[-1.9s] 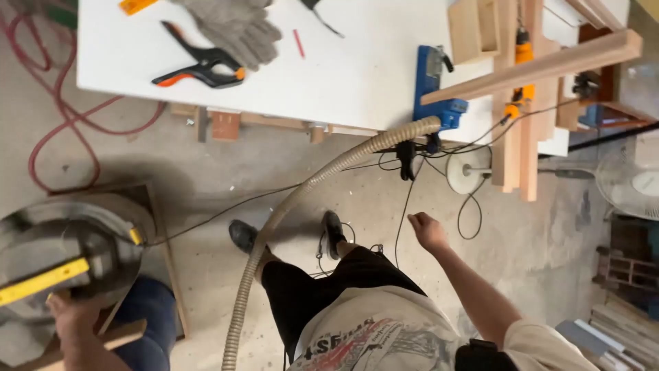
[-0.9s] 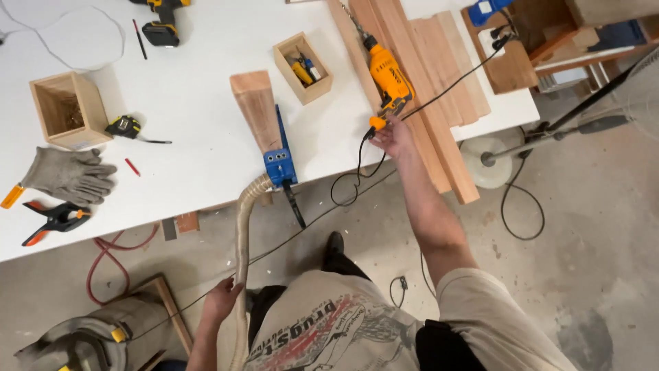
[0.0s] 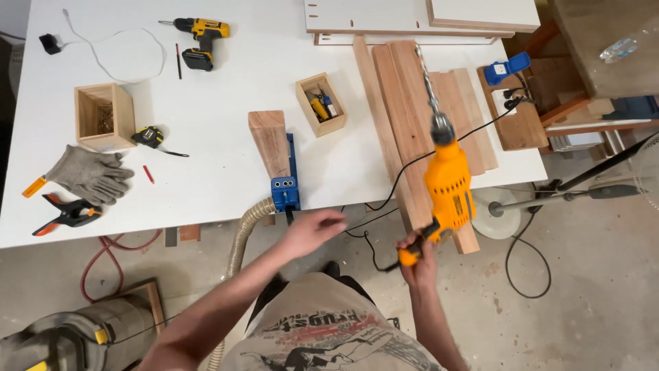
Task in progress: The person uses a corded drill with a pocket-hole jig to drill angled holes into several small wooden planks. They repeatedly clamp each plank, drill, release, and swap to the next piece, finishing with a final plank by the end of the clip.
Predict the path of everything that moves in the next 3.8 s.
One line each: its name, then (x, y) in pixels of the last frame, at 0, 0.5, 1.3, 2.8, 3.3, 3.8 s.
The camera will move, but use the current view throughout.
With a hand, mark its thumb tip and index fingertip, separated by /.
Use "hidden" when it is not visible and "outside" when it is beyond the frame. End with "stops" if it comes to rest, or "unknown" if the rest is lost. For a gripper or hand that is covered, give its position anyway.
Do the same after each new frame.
orange corded drill: (448, 188) (395, 327) (416, 309) (318, 235) (303, 224) (303, 217)
left hand: (345, 222)/(346, 214) (389, 298)/(396, 287) (401, 290)/(407, 279) (288, 213)/(320, 214) (275, 205)/(307, 204) (279, 198)/(314, 198)
right hand: (432, 239)/(419, 233) (387, 365)/(381, 349) (411, 340)/(405, 331) (337, 286)/(354, 308) (317, 270)/(335, 290) (307, 260)/(324, 283)

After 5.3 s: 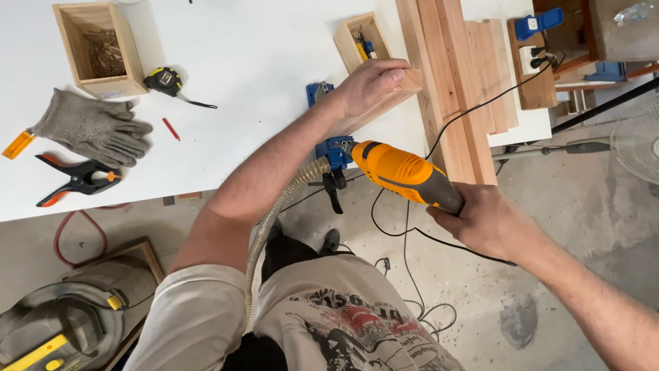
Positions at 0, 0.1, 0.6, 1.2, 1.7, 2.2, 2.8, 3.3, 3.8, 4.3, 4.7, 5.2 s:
orange corded drill: (404, 173) (402, 171) (393, 171) (388, 168) (388, 168) (392, 167) (412, 177) (394, 174) (392, 176) (390, 166) (425, 172) (451, 180)
left hand: (400, 70)/(411, 65) (398, 69)/(410, 66) (400, 79)/(419, 82) (403, 80)/(414, 91) (404, 80)/(415, 91) (408, 82)/(413, 92) (405, 74)/(405, 94) (405, 72)/(405, 96) (405, 72)/(406, 91) (407, 75)/(411, 91) (404, 72)/(409, 93) (400, 69)/(414, 68)
right hand: (433, 212)/(460, 220) (432, 211)/(460, 221) (426, 211)/(447, 217) (422, 208)/(439, 212) (422, 208)/(439, 209) (429, 204)/(445, 201) (461, 219)/(470, 217) (435, 211)/(434, 206) (437, 212)/(444, 204) (430, 200)/(445, 199) (474, 214)/(474, 198) (499, 225)/(523, 232)

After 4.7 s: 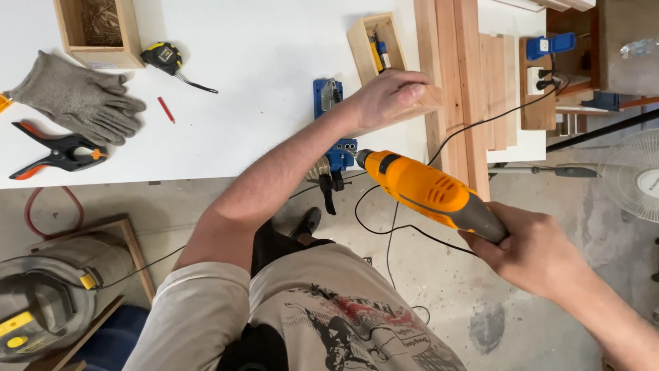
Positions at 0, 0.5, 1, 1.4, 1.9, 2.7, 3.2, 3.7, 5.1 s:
orange corded drill: (427, 191) (454, 203) (446, 195) (438, 190) (429, 186) (410, 178) (403, 174) (405, 175) (528, 259)
left hand: (421, 88)/(421, 107) (416, 84)/(428, 82) (418, 82)/(427, 79) (419, 83)/(428, 80) (421, 86)/(424, 101) (423, 92)/(431, 104) (423, 93)/(430, 103) (421, 90)/(430, 103) (407, 85)/(418, 85)
right hand: (472, 239)/(473, 222) (495, 253)/(518, 263) (487, 243)/(502, 248) (481, 236)/(494, 241) (470, 234)/(471, 227) (445, 228)/(460, 227) (441, 216)/(456, 216) (443, 219)/(459, 221) (547, 312)/(546, 309)

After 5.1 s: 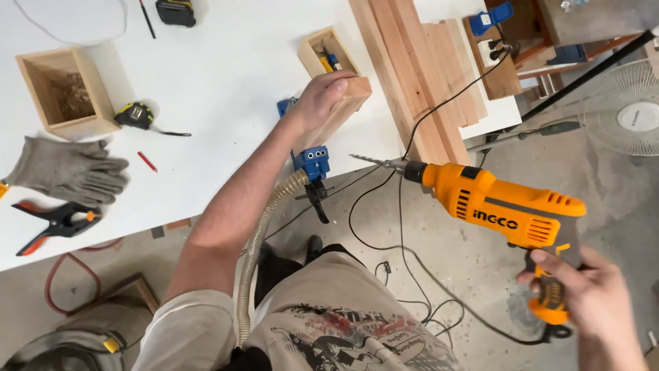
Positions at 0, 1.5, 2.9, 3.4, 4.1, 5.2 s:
orange corded drill: (499, 208) (374, 98) stops
short wooden plank: (336, 113) (319, 117) (290, 99) (177, 147) (236, 247) (218, 213)
left hand: (345, 80)/(360, 78) (325, 136)/(317, 111) (300, 122)/(292, 103) (149, 151)/(144, 146) (251, 260)/(237, 230) (266, 225)/(245, 205)
right hand: (534, 255)/(535, 253) (379, 119)/(369, 140) (334, 95)/(330, 97) (303, 169)/(296, 147) (269, 181)/(264, 178) (316, 149)/(314, 150)

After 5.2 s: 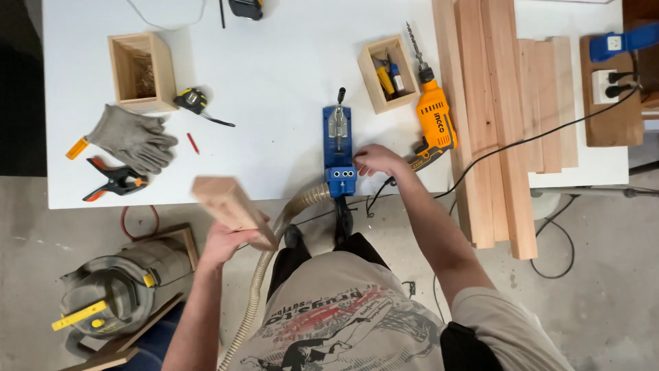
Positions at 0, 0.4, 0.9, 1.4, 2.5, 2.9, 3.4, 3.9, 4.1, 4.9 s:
short wooden plank: (235, 211) (198, 257) (205, 257) (179, 239) (205, 179) (351, 103) (355, 132) (352, 133) stops
left hand: (275, 234)/(262, 208) (228, 249)/(213, 237) (231, 250)/(220, 241) (222, 252)/(212, 235) (276, 233)/(265, 198) (350, 156)/(342, 125) (353, 166)/(344, 136) (344, 185)/(338, 151) (343, 182)/(338, 149) (340, 179)/(334, 149)
right hand: (353, 163)/(353, 162) (350, 160)/(355, 171) (350, 156)/(353, 159) (271, 218)/(247, 196) (269, 242)/(270, 219) (350, 161)/(356, 137) (348, 173)/(352, 148) (344, 180)/(347, 150) stops

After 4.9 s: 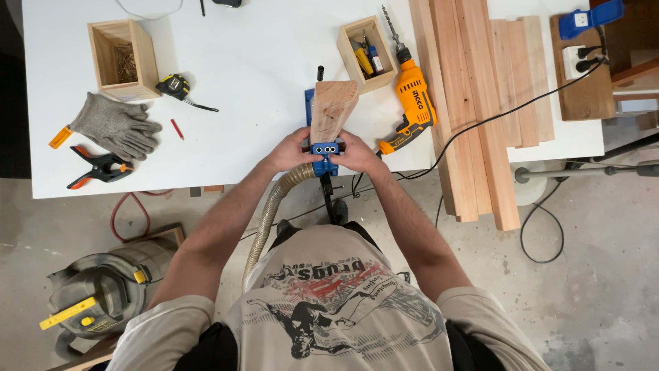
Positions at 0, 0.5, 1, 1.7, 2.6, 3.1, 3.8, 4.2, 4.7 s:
right hand: (325, 158)/(328, 130) (327, 157)/(328, 128) (326, 157)/(328, 126) (328, 160)/(328, 132) (327, 158)/(328, 133) (327, 159)/(327, 132) (328, 159)/(325, 133) (327, 159)/(325, 133) (318, 65)/(314, 88)

